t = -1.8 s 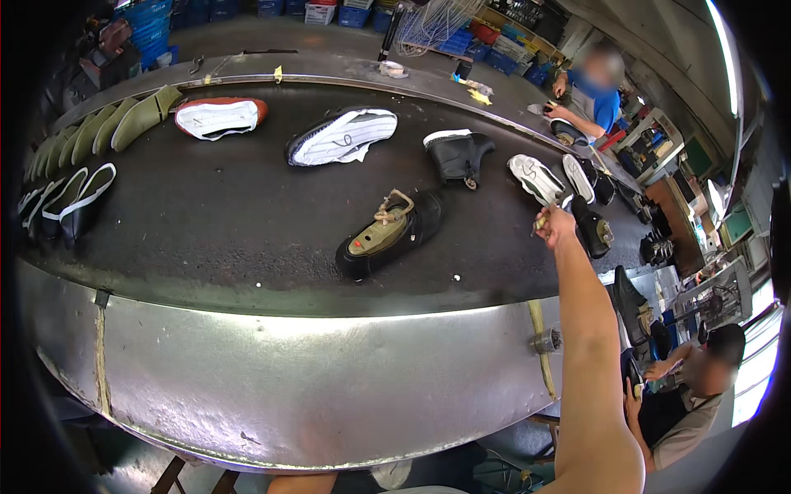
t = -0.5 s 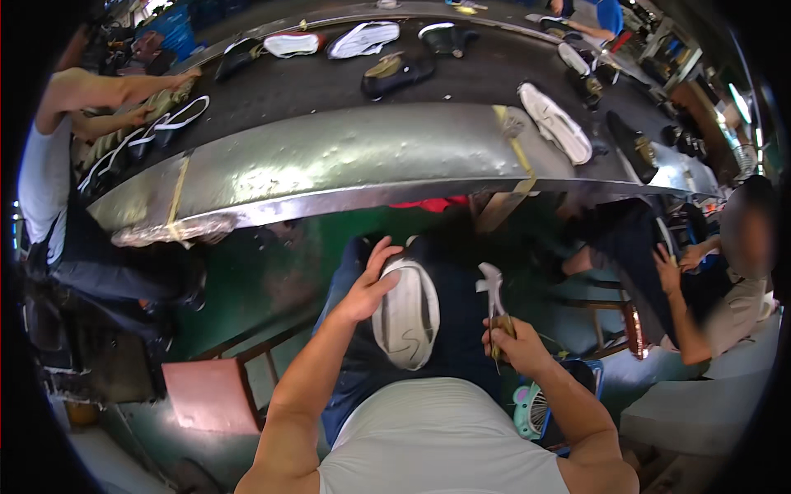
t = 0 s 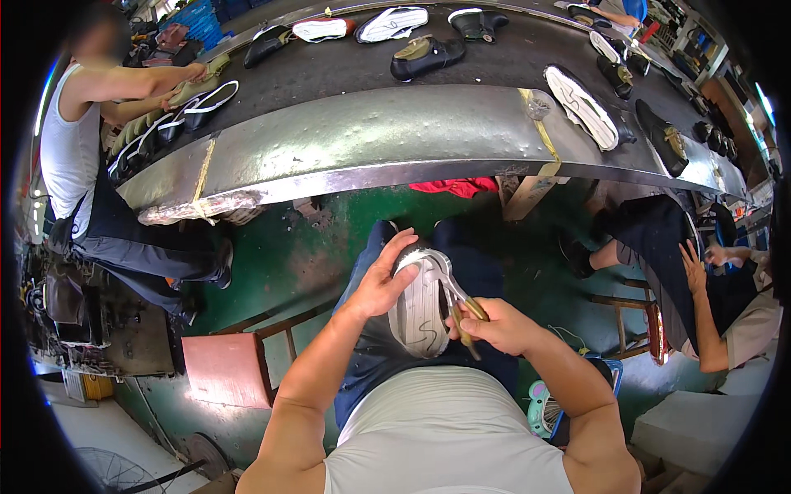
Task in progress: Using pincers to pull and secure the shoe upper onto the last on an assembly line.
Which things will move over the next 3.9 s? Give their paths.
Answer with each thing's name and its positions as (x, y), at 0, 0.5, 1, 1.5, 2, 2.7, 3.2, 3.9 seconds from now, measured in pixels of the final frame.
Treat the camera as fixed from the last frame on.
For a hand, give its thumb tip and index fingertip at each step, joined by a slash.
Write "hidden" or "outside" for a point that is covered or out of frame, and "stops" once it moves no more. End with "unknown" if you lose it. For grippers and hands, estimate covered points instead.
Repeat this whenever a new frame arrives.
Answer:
metal lasting pincers: (456, 300) (442, 286) (449, 276) (470, 292) (470, 314) (447, 309) (450, 271) (474, 282)
black shoe on a last with white insole: (420, 301) (415, 299) (418, 296) (434, 293) (447, 286) (440, 277) stops
left hand: (415, 271)/(416, 239) (401, 266)/(399, 239) (405, 266)/(394, 243) (416, 317)/(418, 283) (444, 324)/(419, 288) (400, 277)/(414, 278) (418, 283)/(410, 273) (430, 290)/(429, 260)
right hand: (461, 319)/(452, 321) (454, 304)/(458, 292) (448, 293)/(453, 287) (461, 312)/(467, 298) (489, 322)/(482, 300) (458, 321)/(461, 313) (480, 283)/(481, 270) (483, 290)/(488, 285)

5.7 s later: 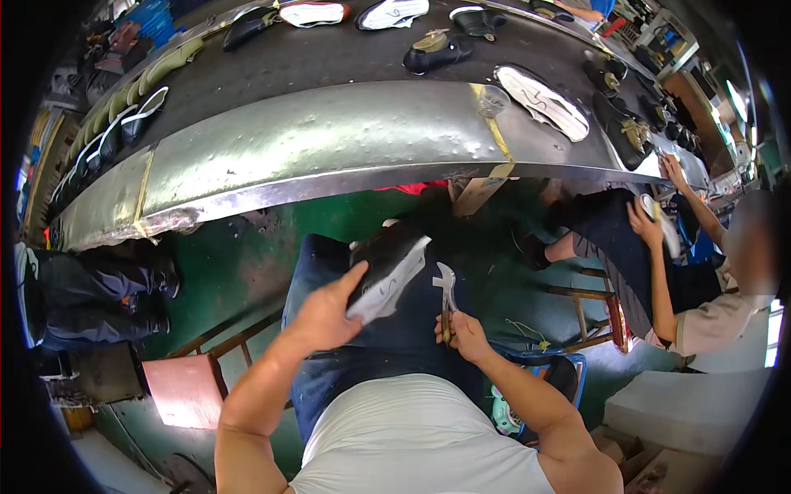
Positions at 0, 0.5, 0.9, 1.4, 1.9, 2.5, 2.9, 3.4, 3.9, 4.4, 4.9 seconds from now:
metal lasting pincers: (446, 303) (454, 299) (430, 301) (415, 289) (416, 295) (446, 301) (448, 272) (423, 315) (421, 308) (426, 326) (428, 341)
black shoe on a last with white insole: (387, 274) (393, 298) (400, 297) (389, 295) (392, 293) (395, 294) (396, 294) (407, 297) (397, 287) (407, 293) (406, 293)
left hand: (363, 317)/(359, 257) (407, 274)/(393, 245) (391, 278)/(386, 274) (379, 256)/(394, 266) (392, 260)/(394, 257) (405, 263)/(401, 259) (410, 272)/(400, 264) (422, 275)/(398, 261) (396, 280)/(391, 257) (411, 299)/(396, 257) (395, 322)/(380, 268)
right hand: (455, 312)/(438, 320) (450, 318)/(445, 318) (440, 327)/(442, 324) (423, 306)/(432, 304) (413, 313)/(418, 319) (452, 313)/(443, 323) (445, 293)/(448, 299) (447, 335)/(447, 318) (428, 312)/(434, 303) (443, 339)/(441, 316) (449, 346)/(453, 338)

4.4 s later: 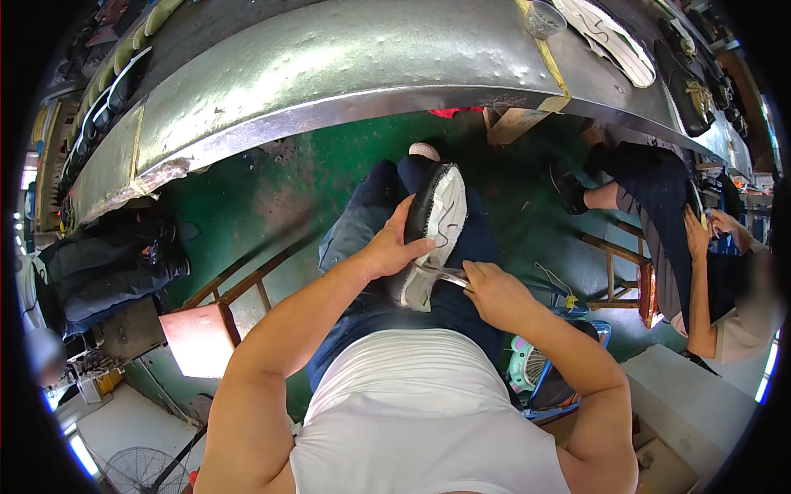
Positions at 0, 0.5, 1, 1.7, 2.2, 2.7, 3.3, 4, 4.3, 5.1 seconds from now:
metal lasting pincers: (450, 277) (451, 292) (449, 238) (498, 262) (472, 275) (479, 291) (505, 352) (639, 125) (641, 104) (708, 139)
black shoe on a last with white insole: (430, 237) (428, 238) (429, 234) (419, 233) (413, 245) (421, 242) (409, 236) (317, 8) outside outside
black shoe on a last with white insole: (607, 37) (607, 37) (607, 37) (607, 37) (607, 37) (607, 37) (607, 37) (607, 37) (605, 32) (707, 91)
left hand: (434, 246)/(420, 194) (415, 270)/(400, 207) (420, 272)/(397, 210) (422, 195)/(414, 192) (404, 203)/(407, 206) (417, 210)/(392, 204) (397, 197)/(384, 203) (294, 100)/(276, 45) (316, 5)/outside (657, 104)/(656, 45)
right hand: (467, 294)/(467, 267) (473, 300)/(478, 291) (451, 259)/(465, 256) (489, 272)/(485, 281) (479, 303)/(476, 289) (496, 315)/(500, 289) (518, 379)/(522, 368) (633, 124)/(624, 124) (636, 102)/(625, 103) (695, 143)/(686, 137)

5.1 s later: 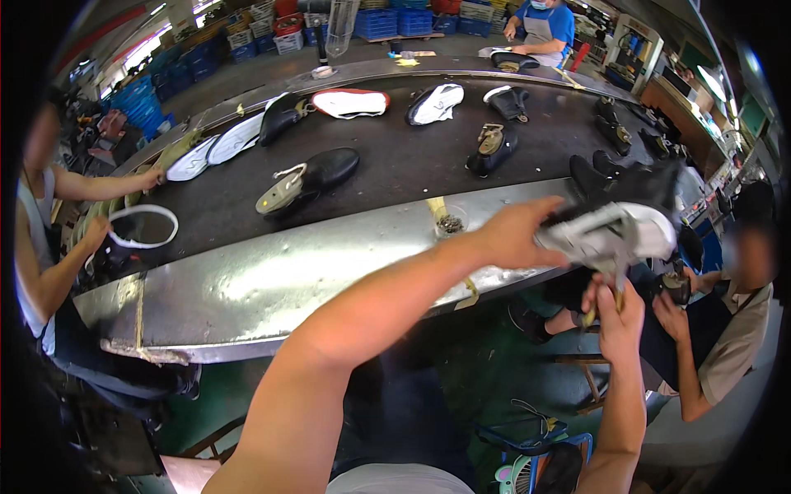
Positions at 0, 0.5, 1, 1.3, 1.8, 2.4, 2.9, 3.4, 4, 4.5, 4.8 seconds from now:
metal lasting pincers: (617, 272) (481, 445) (455, 432) (418, 445) (386, 448) (374, 425) (382, 419) (379, 447) (380, 435) (391, 444) (389, 445)
black shoe on a last with white insole: (608, 226) (443, 430) (374, 416) (360, 432) (347, 444) (342, 439) (353, 435) (346, 441) (347, 439) (351, 436) (342, 443)
left hand: (559, 268)/(558, 197) (415, 462)/(396, 411) (398, 388)/(374, 362) (365, 412)/(361, 377) (344, 426)/(333, 394) (330, 413)/(322, 392) (339, 404)/(334, 384) (330, 422)/(323, 400) (333, 425)/(330, 402) (339, 416)/(334, 391) (331, 442)/(323, 411)
right hand: (602, 286)/(594, 281) (479, 462)/(469, 455) (449, 450)/(444, 443) (419, 469)/(415, 458) (390, 471)/(385, 462) (374, 436)/(376, 426) (380, 432)/(382, 422) (385, 462)/(379, 447) (388, 450)/(390, 438) (394, 467)/(398, 457) (390, 464)/(395, 448)

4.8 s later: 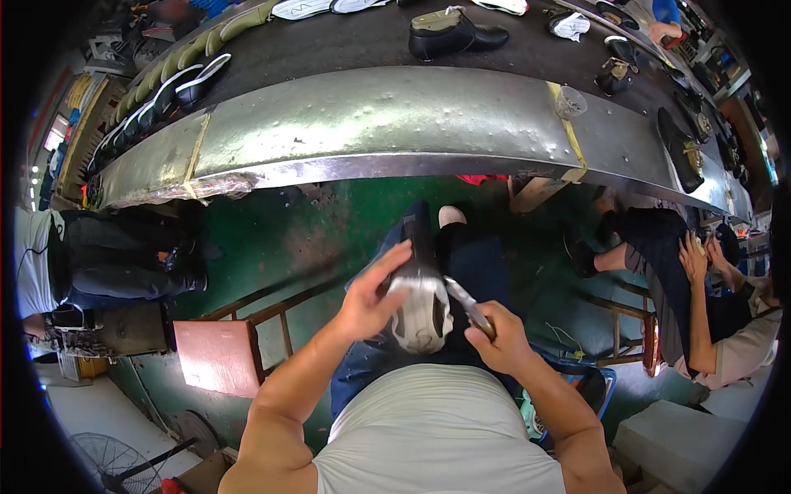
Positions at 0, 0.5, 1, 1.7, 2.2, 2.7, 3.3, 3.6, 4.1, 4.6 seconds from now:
metal lasting pincers: (470, 308) (470, 293) (492, 289) (467, 303) (457, 313) (472, 276) (482, 266) (483, 273) (474, 305) (516, 307)
black shoe on a last with white insole: (420, 296) (431, 294) (458, 288) (459, 290) (448, 272) (452, 274) (457, 278) (454, 281) (455, 280) (445, 266)
left hand: (405, 296)/(409, 253) (406, 322)/(401, 277) (429, 330)/(437, 278) (447, 321)/(433, 286) (415, 272)/(421, 268) (436, 283)/(427, 257) (454, 296)/(461, 268) (440, 303)/(425, 276) (443, 325)/(423, 274) (438, 270)/(428, 225)
right hand: (467, 330)/(473, 313) (442, 330)/(462, 308) (475, 314)/(479, 299) (505, 331)/(499, 316) (465, 331)/(466, 313) (481, 292)/(483, 274) (484, 280)/(488, 280) (489, 293)/(495, 295) (481, 322)/(486, 323) (504, 329)/(502, 318)

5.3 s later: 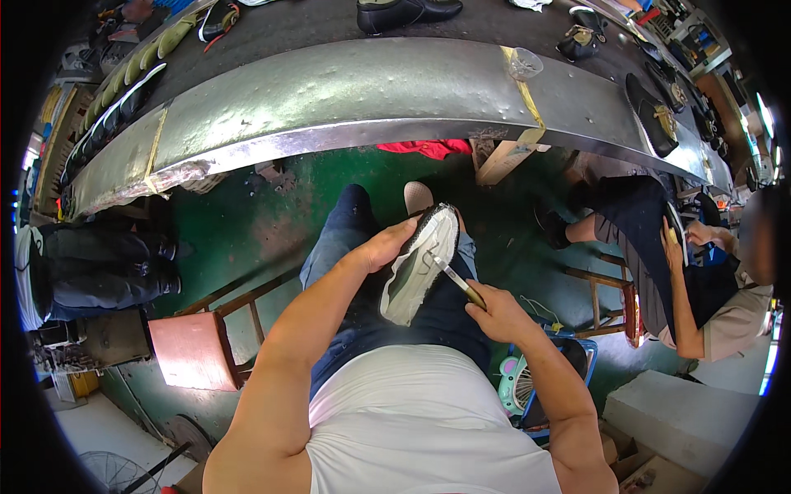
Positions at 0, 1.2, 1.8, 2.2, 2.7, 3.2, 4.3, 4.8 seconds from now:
metal lasting pincers: (462, 284) (431, 261) (439, 268) (472, 272) (458, 286) (427, 280) (448, 299) (447, 282)
left hand: (413, 216)/(430, 220) (389, 226)/(403, 227) (415, 232)/(414, 228) (426, 233)/(421, 228) (430, 238)/(409, 232) (424, 247)/(403, 238) (401, 254)/(404, 239) (400, 255)/(403, 241)
right hand: (469, 307)/(467, 283) (433, 280)/(442, 278) (430, 288)/(436, 301) (470, 283)/(467, 296) (470, 306)/(477, 302) (451, 291)/(456, 279) (468, 310)/(468, 297) (461, 301)/(466, 286)

